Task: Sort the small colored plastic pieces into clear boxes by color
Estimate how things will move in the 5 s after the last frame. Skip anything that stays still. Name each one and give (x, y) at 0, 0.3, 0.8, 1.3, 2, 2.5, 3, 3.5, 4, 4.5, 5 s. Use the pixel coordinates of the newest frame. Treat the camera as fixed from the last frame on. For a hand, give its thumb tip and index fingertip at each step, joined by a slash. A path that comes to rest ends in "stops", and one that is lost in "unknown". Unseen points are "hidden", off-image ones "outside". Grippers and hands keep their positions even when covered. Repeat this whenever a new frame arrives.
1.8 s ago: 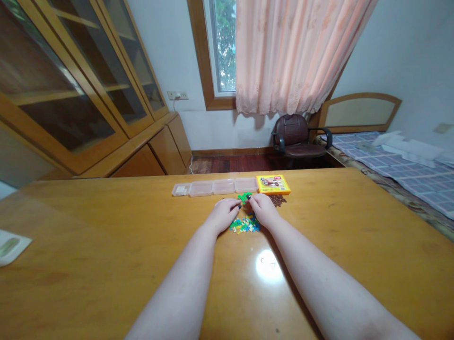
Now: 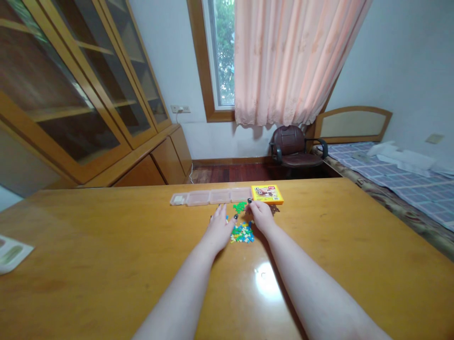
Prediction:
left hand: (235, 218)/(226, 206) (245, 231)/(231, 215) (219, 222)/(227, 218) (223, 231)/(233, 229) (222, 229)/(232, 220) (223, 229)/(231, 226) (220, 225)/(225, 225) (221, 226)/(222, 228) (221, 222)/(226, 221) (227, 232)/(236, 230) (226, 231)/(234, 229)
right hand: (250, 203)/(246, 211) (254, 200)/(247, 208) (240, 214)/(240, 223) (237, 215)/(238, 221) (237, 214)/(239, 221) (237, 214)/(239, 223) (234, 217)/(237, 223) (239, 211)/(240, 217) (233, 219)/(235, 224) (241, 210)/(241, 218) (235, 217)/(237, 228)

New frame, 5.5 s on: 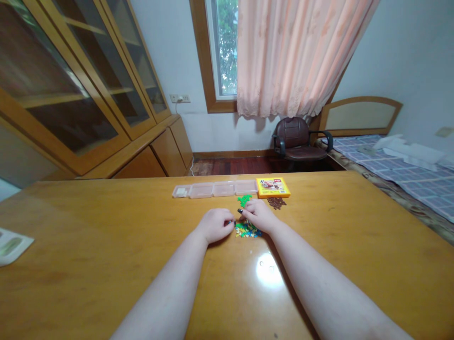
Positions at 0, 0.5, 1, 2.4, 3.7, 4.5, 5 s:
small green plastic piece: (235, 222) (236, 215) (236, 211) hidden hidden hidden hidden
left hand: (233, 224)/(232, 229) (232, 221)/(237, 220) (231, 219)/(236, 213) (234, 220)/(238, 221) (234, 218)/(236, 220) stops
right hand: (240, 211)/(241, 220) (238, 215)/(244, 224) (245, 204)/(246, 212) (243, 206)/(242, 216) (242, 209)/(240, 218) (247, 202)/(244, 210) (248, 201)/(248, 213)

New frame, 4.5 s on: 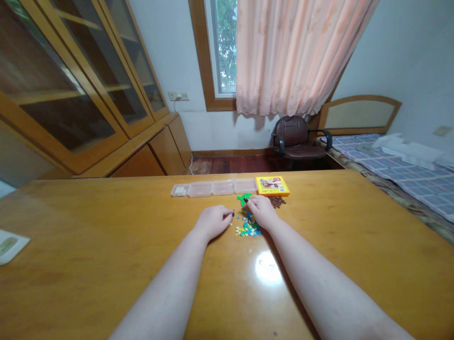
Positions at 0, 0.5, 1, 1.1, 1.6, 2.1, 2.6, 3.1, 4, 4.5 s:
left hand: (232, 216)/(234, 216) (233, 216)/(236, 216) (235, 222)/(242, 219) (236, 223)/(243, 221) (236, 225)/(241, 225) (238, 227)/(241, 230) (236, 221)/(236, 225) (233, 218)/(236, 218) (235, 221)/(237, 222) (233, 214)/(231, 221)
right hand: (246, 201)/(244, 209) (247, 200)/(247, 211) (246, 201)/(244, 210) (246, 201)/(245, 211) (243, 203)/(249, 218) (242, 207)/(248, 221) (239, 210)/(245, 222) (240, 207)/(245, 219) (242, 205)/(243, 216) (237, 216)/(237, 226)

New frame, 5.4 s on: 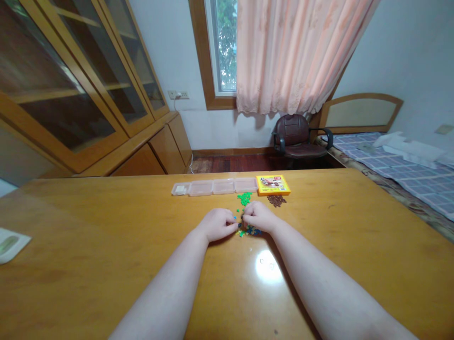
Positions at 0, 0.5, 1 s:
left hand: (238, 226)/(231, 234) (238, 226)/(229, 235) (239, 230)/(242, 233)
right hand: (245, 218)/(247, 227) (243, 215)/(249, 224) (244, 207)/(247, 217)

